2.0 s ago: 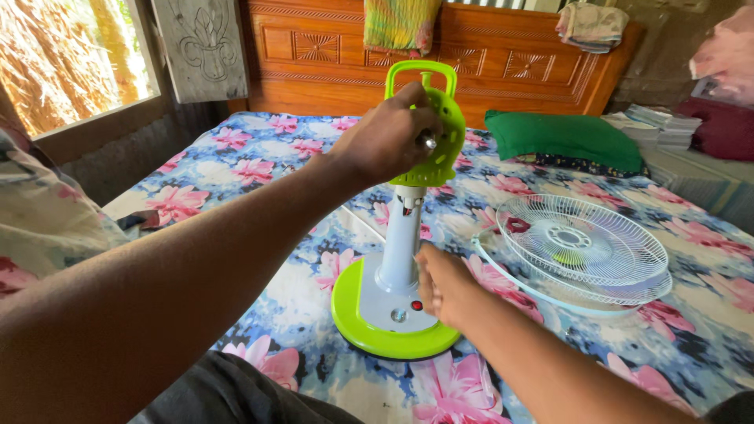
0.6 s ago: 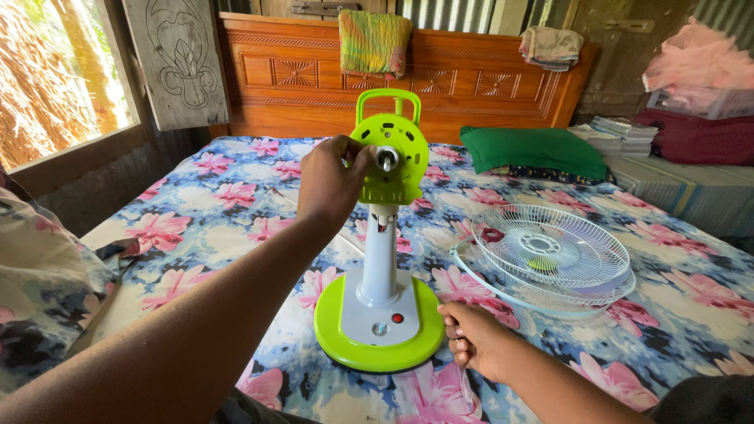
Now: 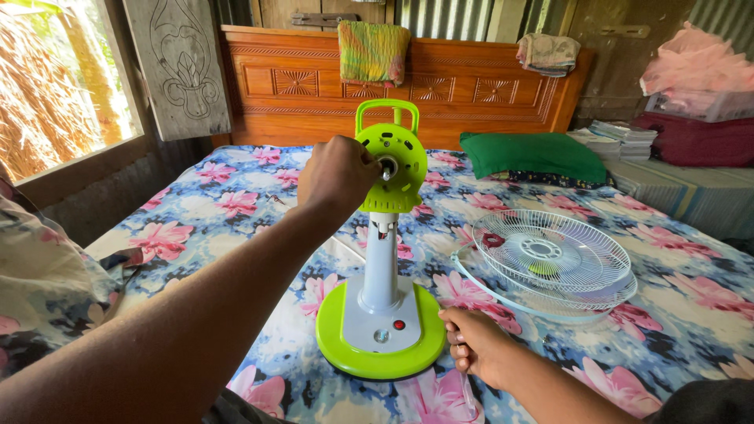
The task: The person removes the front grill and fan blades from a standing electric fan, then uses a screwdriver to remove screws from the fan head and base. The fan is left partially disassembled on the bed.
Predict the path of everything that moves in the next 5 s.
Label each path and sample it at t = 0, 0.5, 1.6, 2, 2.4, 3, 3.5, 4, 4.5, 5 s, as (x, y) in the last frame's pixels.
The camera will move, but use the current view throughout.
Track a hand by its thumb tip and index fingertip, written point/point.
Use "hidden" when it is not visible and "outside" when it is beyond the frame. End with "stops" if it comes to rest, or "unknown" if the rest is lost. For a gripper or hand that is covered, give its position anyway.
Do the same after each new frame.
left hand: (376, 166)/(369, 169) (368, 157)/(365, 182) (380, 162)/(369, 190) (378, 172)/(372, 182) (375, 157)/(375, 173) (377, 143)/(383, 159) (358, 160)/(364, 172) (379, 174)/(383, 183) (369, 157)/(366, 170) (407, 196)/(403, 205)
right hand: (443, 314)/(454, 328) (441, 315)/(453, 330) (439, 323)/(451, 337) (439, 245)/(437, 258) (435, 172)/(433, 185) (397, 168)/(383, 150) (403, 165)/(410, 162) (407, 160)/(412, 163) (401, 148)/(401, 156) (401, 170)/(407, 178)

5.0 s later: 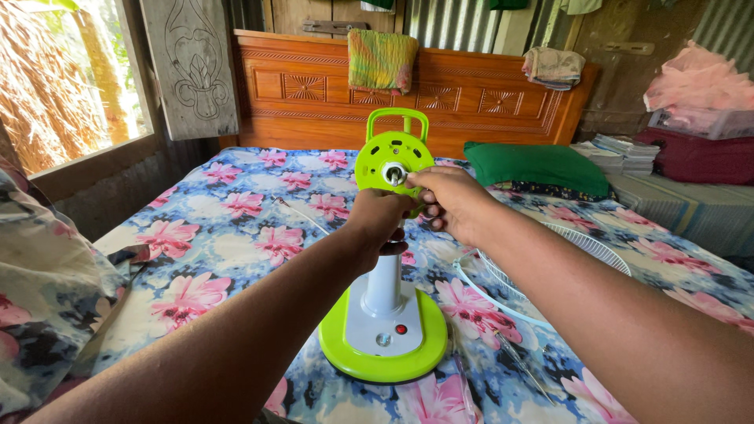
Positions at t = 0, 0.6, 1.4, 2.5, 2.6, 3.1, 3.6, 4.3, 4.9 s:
left hand: (416, 203)/(412, 212) (385, 188)/(402, 162) (385, 183)/(403, 163) (382, 192)/(409, 170) (391, 193)/(409, 172) (379, 184)/(406, 179) (398, 286)/(412, 289) (405, 328)/(422, 333) (383, 320)/(428, 335)
right hand: (411, 177)/(416, 185) (419, 157)/(418, 166) (452, 208)/(454, 210) (416, 187)/(422, 187) (408, 221)/(414, 220) (434, 237)/(434, 246) (439, 248)/(432, 256) (427, 321)/(422, 320) (413, 339)/(418, 340)

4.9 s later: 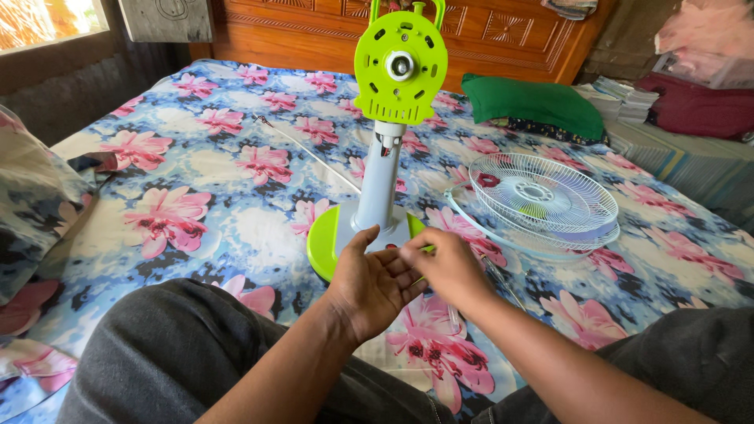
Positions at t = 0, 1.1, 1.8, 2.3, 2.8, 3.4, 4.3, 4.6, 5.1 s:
left hand: (374, 230)/(419, 248) (394, 255)/(398, 257) (393, 261)/(400, 262) (400, 251)/(413, 255) (375, 238)/(416, 269) (394, 237)/(423, 259) (393, 259)/(405, 271) (385, 245)/(393, 260) (391, 245)/(409, 258)
right hand: (403, 251)/(408, 253) (401, 263)/(392, 251) (406, 260)/(398, 258) (411, 250)/(401, 248) (401, 264)/(409, 268) (436, 237)/(424, 251) (406, 261)/(391, 263) (400, 256)/(383, 250) (420, 240)/(415, 256)

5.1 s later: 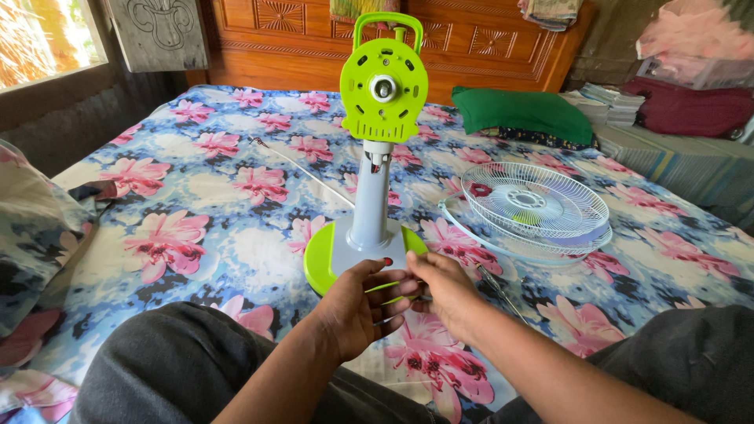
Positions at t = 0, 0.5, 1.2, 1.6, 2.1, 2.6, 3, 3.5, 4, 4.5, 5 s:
green and white electric fan: (372, 183) (372, 183) (368, 181) (372, 191) (357, 183) (376, 166) (361, 170) (316, 225) (359, 203) (363, 204) (355, 205)
clear-handled screwdriver: (495, 286) (495, 286) (495, 286) (495, 286) (495, 286) (495, 286) (495, 286) (495, 286) (495, 286) (482, 281) (476, 279)
left hand: (382, 263)/(401, 275) (372, 272)/(386, 278) (341, 278)/(337, 284) (342, 277)/(315, 272) (338, 281)/(321, 264) (351, 242)/(365, 249) (436, 290)/(409, 240) (429, 300)/(385, 229) (384, 291)/(395, 254) (380, 244)/(365, 204) (390, 243)/(361, 212)
right hand: (412, 255)/(408, 271) (634, 189)/(580, 210) (417, 249)/(422, 250) (417, 268)/(415, 271) (413, 257)/(407, 259) (432, 237)/(430, 232) (430, 229)/(465, 213) (400, 255)/(431, 221) (389, 250)/(419, 232) (457, 254)/(451, 253) (473, 298)/(479, 293)

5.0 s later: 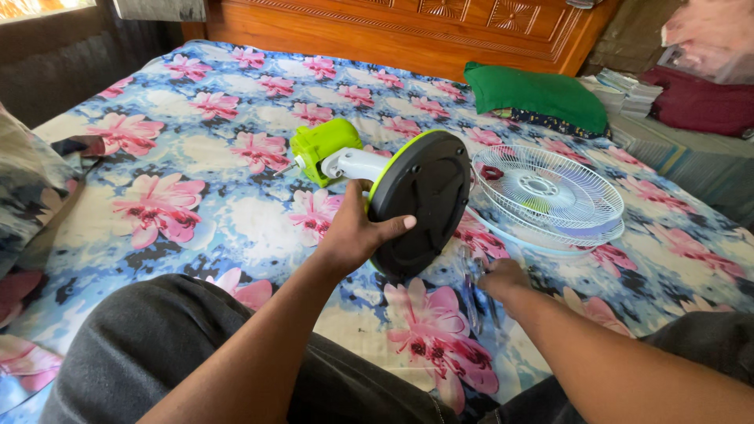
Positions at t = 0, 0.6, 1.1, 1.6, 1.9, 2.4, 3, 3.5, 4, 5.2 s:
green and white electric fan: (372, 177) (379, 182) (381, 180) (389, 186) (378, 185) (355, 183) (358, 182) (359, 181) (357, 180) (336, 123)
clear-handled screwdriver: (485, 265) (490, 215) (486, 169) (476, 198) (467, 202) (462, 194) (452, 202) (460, 208) (460, 205) (456, 192)
left hand: (411, 220)/(380, 184) (395, 206)/(376, 170) (409, 181)/(382, 172) (423, 197)/(389, 188) (407, 212)/(395, 179) (415, 203)/(388, 178) (416, 205)/(389, 186) (418, 205)/(391, 185) (417, 204)/(390, 185) (278, 102)/(279, 93)
right hand: (482, 284)/(488, 280) (492, 211)/(491, 211) (517, 175)/(501, 165) (491, 203)/(482, 214) (476, 204)/(460, 216) (472, 200)/(464, 208) (468, 207)/(453, 218) (468, 200)/(447, 215) (467, 192)/(447, 208) (468, 201)/(449, 182)

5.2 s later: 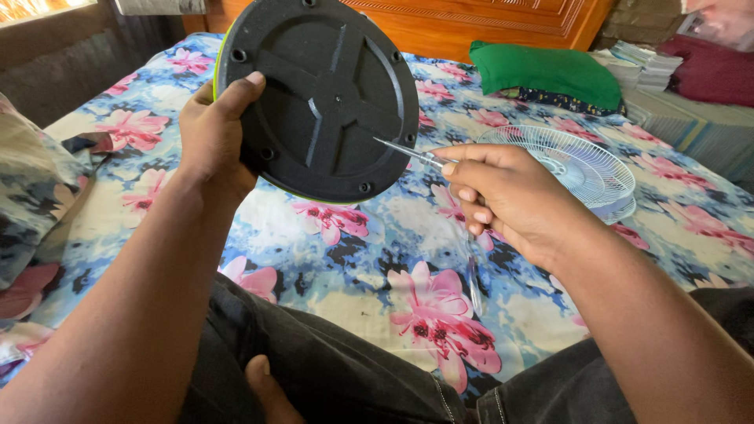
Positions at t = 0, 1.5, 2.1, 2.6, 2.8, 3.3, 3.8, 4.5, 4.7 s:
green and white electric fan: (316, 100) (353, 155) stops
clear-handled screwdriver: (429, 159) (402, 246) (412, 250) (407, 223) (417, 229) (419, 232) (422, 215) (423, 212) (426, 218)
left hand: (253, 80)/(256, 72) (377, 185)/(379, 169) (369, 171)/(371, 181) (379, 202)/(384, 217) (380, 202)/(383, 212) (378, 200)/(383, 206) (382, 196)/(383, 198) (382, 197)/(380, 198) (380, 198)/(378, 193)
right hand: (451, 173)/(434, 156) (400, 254)/(392, 232) (413, 236)/(397, 251) (405, 233)/(404, 215) (420, 212)/(410, 226) (416, 219)/(387, 236) (422, 203)/(402, 212) (420, 225)/(413, 202) (429, 198)/(411, 224)

